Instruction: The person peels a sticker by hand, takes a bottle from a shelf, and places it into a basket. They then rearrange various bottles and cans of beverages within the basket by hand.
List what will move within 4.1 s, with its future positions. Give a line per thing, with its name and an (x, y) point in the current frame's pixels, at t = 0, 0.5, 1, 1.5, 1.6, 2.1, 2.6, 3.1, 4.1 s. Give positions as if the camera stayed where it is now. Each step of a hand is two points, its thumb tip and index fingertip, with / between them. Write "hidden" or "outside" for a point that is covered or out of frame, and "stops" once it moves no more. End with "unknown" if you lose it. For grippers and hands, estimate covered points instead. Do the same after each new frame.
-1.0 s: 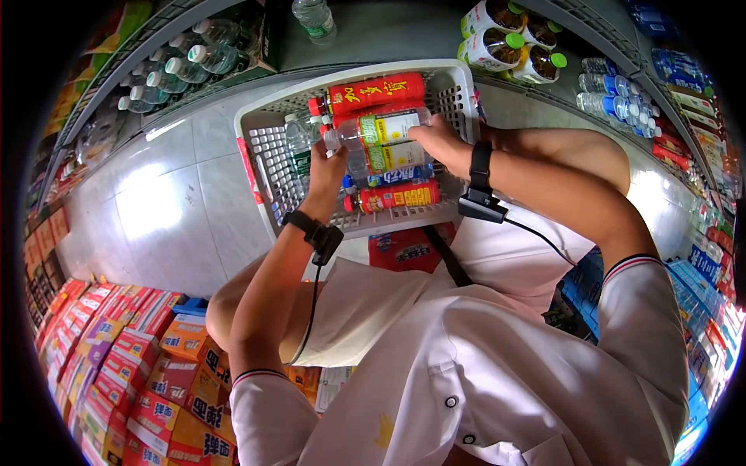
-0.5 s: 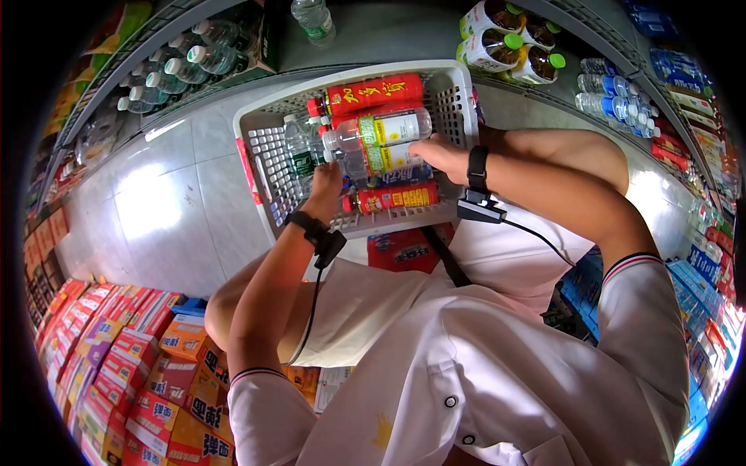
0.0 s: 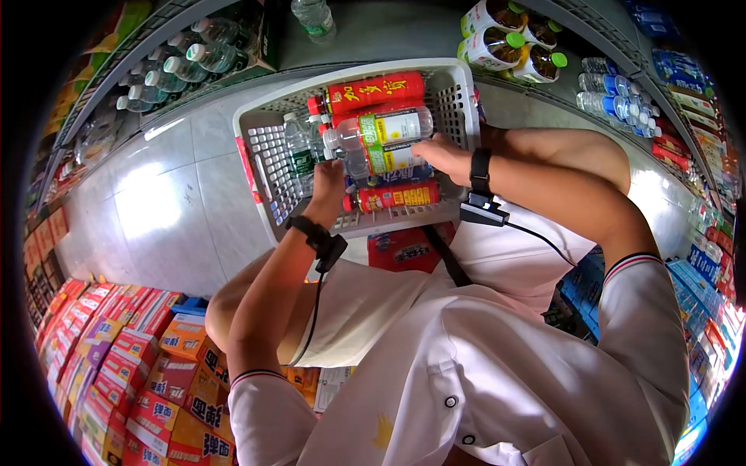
left hand: (340, 160)/(343, 162) (342, 158)/(346, 169) (341, 160)/(349, 164) (340, 158)/(345, 167) (342, 159)/(345, 167) (344, 147)/(331, 136) (345, 148)/(328, 139) (346, 147)/(326, 140) (363, 149)/(347, 136)
right hand: (414, 151)/(412, 151) (410, 142)/(410, 150) (411, 144)/(408, 144) (409, 142)/(414, 140) (410, 142)/(414, 140) (410, 131)/(417, 131) (408, 131)/(416, 130) (406, 132)/(413, 128) (409, 117)/(409, 116)

